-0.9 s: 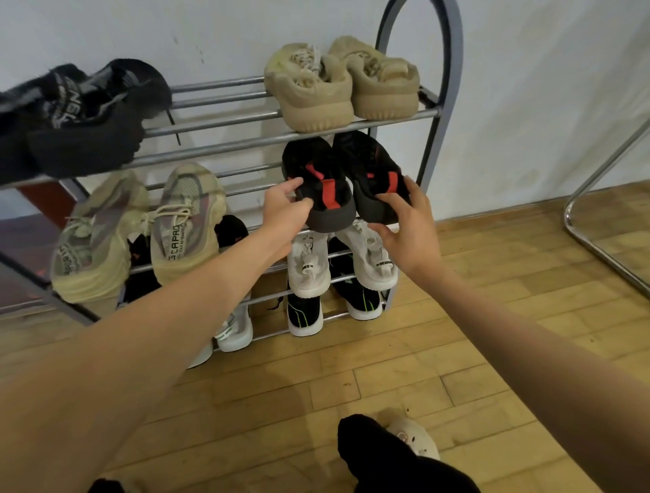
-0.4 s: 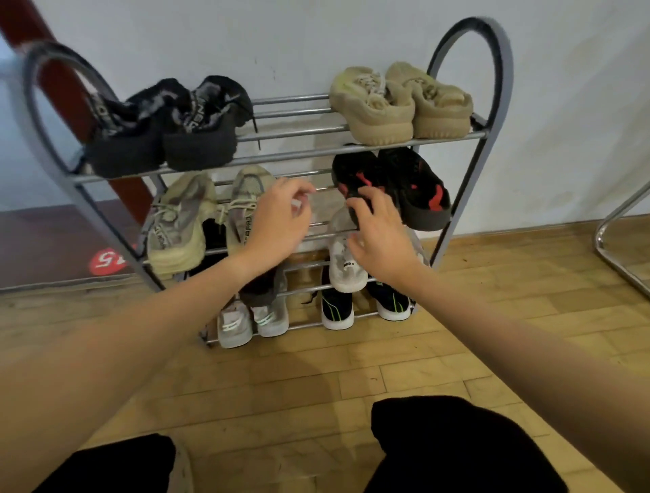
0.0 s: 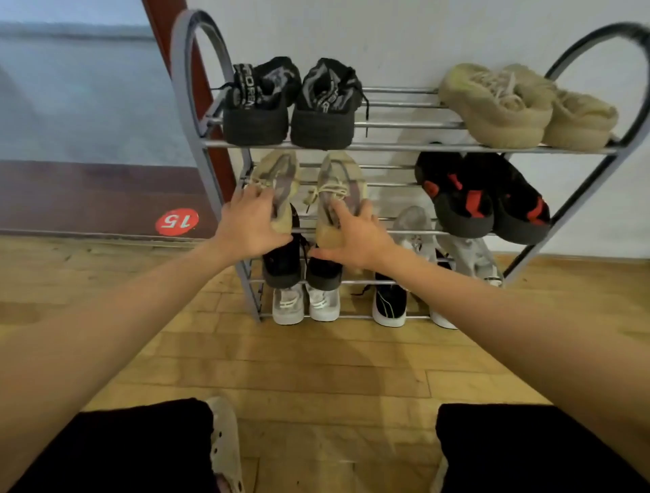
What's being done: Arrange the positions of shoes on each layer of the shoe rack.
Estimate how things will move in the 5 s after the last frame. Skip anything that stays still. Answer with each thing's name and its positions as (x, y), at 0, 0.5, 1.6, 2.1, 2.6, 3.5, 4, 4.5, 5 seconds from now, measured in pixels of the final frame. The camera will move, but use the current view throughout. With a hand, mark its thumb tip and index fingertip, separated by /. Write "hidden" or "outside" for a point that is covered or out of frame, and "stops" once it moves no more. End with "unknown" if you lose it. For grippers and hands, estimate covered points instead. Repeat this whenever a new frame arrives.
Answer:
pale yellow and grey sneaker: (274, 188) (271, 193) (263, 215) stops
pale yellow and grey sneaker: (339, 195) (320, 187) (315, 213) stops
black shoe with grey sole: (324, 266) (324, 266) (328, 248) (314, 247) stops
white lace-up sneaker: (415, 234) (415, 234) (415, 234) (415, 234) (415, 234) (416, 251) (422, 250) (430, 251) (430, 251)
white lace-up sneaker: (472, 259) (472, 259) (472, 259) (472, 259) (472, 259) (465, 251) (465, 249) (466, 247) (474, 252)
black sneaker with green stripes: (389, 300) (389, 300) (389, 300) (389, 300) (389, 300) (389, 300) (389, 300) (389, 300) (395, 286)
left hand: (288, 238)/(272, 201) (275, 244)/(266, 217) (294, 289)/(283, 239) (283, 283)/(278, 256) (286, 283)/(285, 239) (424, 292)/(418, 252) (436, 290)/(426, 267) (448, 294)/(436, 266) (411, 323)/(380, 292)
right hand: (311, 251)/(329, 195) (294, 227)/(320, 199) (309, 287)/(332, 241) (302, 273)/(320, 250) (316, 288)/(323, 250) (477, 295)/(484, 271) (477, 291)/(484, 267) (487, 287)/(482, 267) (445, 333)/(458, 312)

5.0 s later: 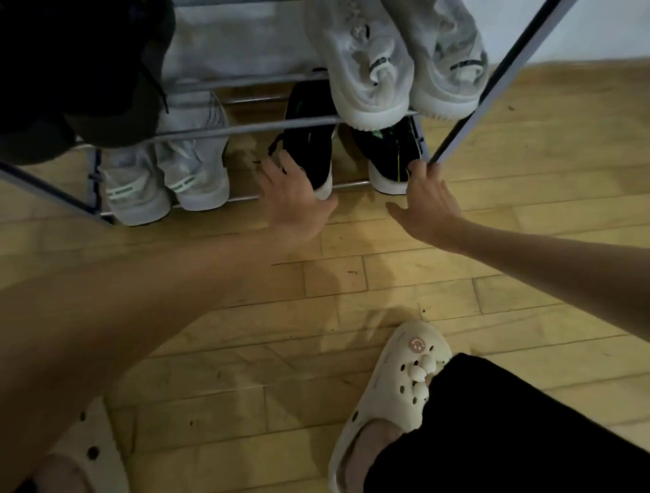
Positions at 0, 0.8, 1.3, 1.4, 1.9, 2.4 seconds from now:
black sneaker with green stripes: (309, 137) (335, 143) (332, 134) stops
white sneaker with green label: (132, 183) (132, 183) (132, 183) (132, 183) (131, 185) (122, 192)
white sneaker with green label: (195, 158) (195, 158) (195, 158) (195, 158) (181, 173) (178, 183)
left hand: (336, 195)/(283, 150) (373, 180)/(323, 176) (257, 221)/(257, 200) (208, 221)/(210, 209) (135, 196)/(107, 165) (114, 217)/(110, 188)
right hand: (388, 203)/(410, 168) (381, 180)/(423, 146) (313, 222)/(323, 183) (276, 224)/(283, 201) (189, 208)/(190, 147) (177, 207)/(192, 174)

